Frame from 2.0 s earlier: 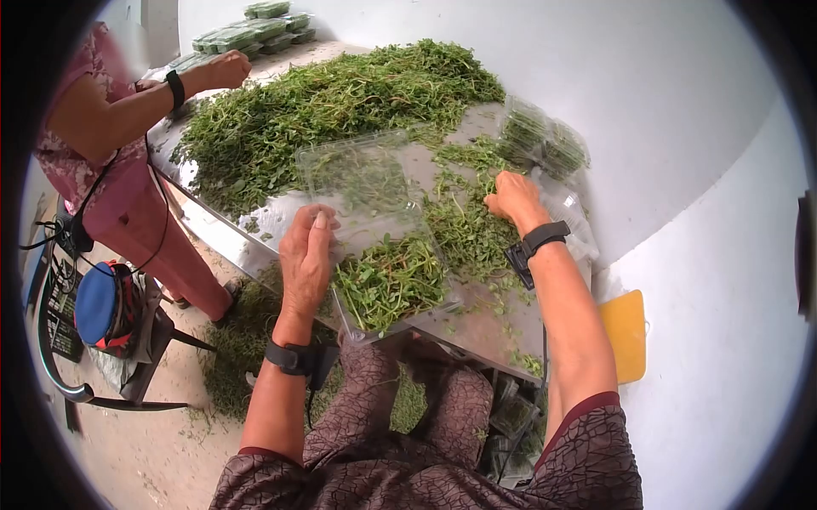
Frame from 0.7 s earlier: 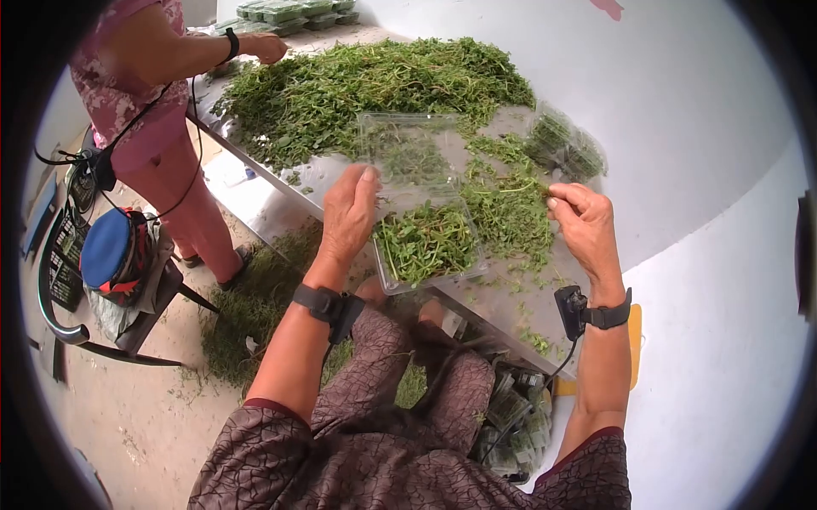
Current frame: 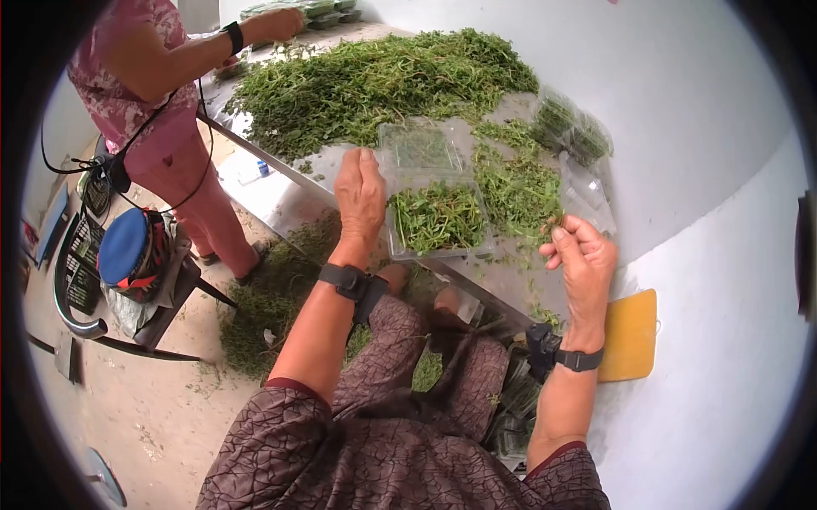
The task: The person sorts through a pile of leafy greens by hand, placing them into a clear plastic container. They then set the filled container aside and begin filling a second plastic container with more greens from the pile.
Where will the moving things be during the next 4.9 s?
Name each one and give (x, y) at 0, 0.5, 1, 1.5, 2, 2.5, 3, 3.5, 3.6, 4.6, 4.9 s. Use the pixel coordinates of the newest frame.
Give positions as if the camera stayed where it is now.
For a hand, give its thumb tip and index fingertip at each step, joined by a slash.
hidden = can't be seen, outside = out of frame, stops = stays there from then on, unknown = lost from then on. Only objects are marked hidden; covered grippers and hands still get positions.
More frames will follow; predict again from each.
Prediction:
leafy green sprig: (553, 223) (523, 273) (488, 320) (474, 349) (460, 376) (470, 378) (484, 382) (475, 357) (463, 347) (474, 178) (462, 182)
left hand: (365, 152)/(374, 156) (347, 154)/(364, 153) (460, 319)/(484, 296) (459, 349)/(472, 333) (446, 360)/(447, 360) (444, 379)/(456, 370) (447, 389)/(458, 381) (458, 358)/(469, 355) (458, 364)/(470, 351) (457, 182)/(463, 170) (454, 179)/(464, 161)
right hand: (556, 229)/(547, 222) (529, 286)/(521, 280) (495, 336)/(490, 325) (471, 369)/(465, 369) (465, 383)/(460, 386) (483, 386)/(473, 392) (492, 388)/(482, 391) (480, 370)/(467, 374) (469, 363)/(456, 369) (399, 313)/(397, 326) (388, 312)/(387, 328)

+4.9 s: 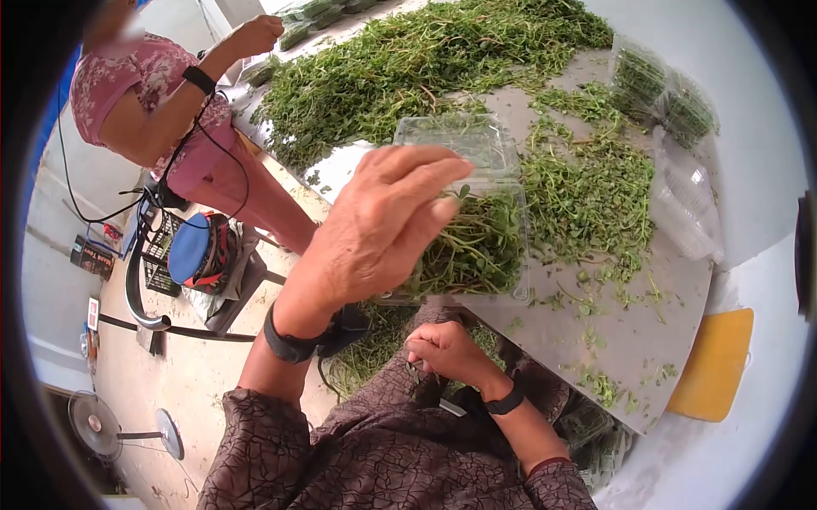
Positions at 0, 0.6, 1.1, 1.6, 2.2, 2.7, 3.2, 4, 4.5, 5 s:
left hand: (446, 199)/(468, 164) (473, 301)/(465, 237) (475, 303)/(464, 248) (499, 295)/(485, 230) (383, 299)/(407, 237) (415, 334)/(400, 284) (442, 331)/(430, 271) (442, 311)/(425, 262) (431, 343)/(440, 271) (457, 304)/(431, 270)
right hand: (410, 342)/(411, 357) (432, 343)/(431, 348) (434, 343)/(428, 346) (435, 341)/(431, 347) (436, 340)/(432, 345) stops

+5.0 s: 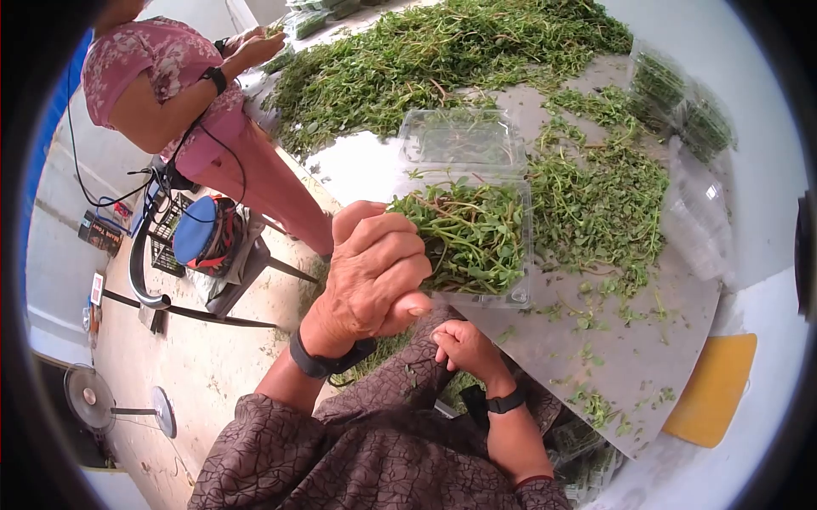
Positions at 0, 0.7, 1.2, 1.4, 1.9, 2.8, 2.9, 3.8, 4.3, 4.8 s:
left hand: (445, 307)/(422, 269) (428, 300)/(450, 233) (326, 190)/(340, 166) (330, 161)/(339, 147) (353, 133)/(363, 132) (367, 141)/(362, 151) stops
right hand: (434, 336)/(429, 342) (442, 339)/(437, 344) (461, 417)/(463, 404) (532, 455)/(538, 439) (662, 262)/(666, 278) (608, 192)/(625, 190) (576, 185)/(596, 157) (608, 175)/(602, 166) (590, 186)/(585, 183) (590, 186)/(590, 180)

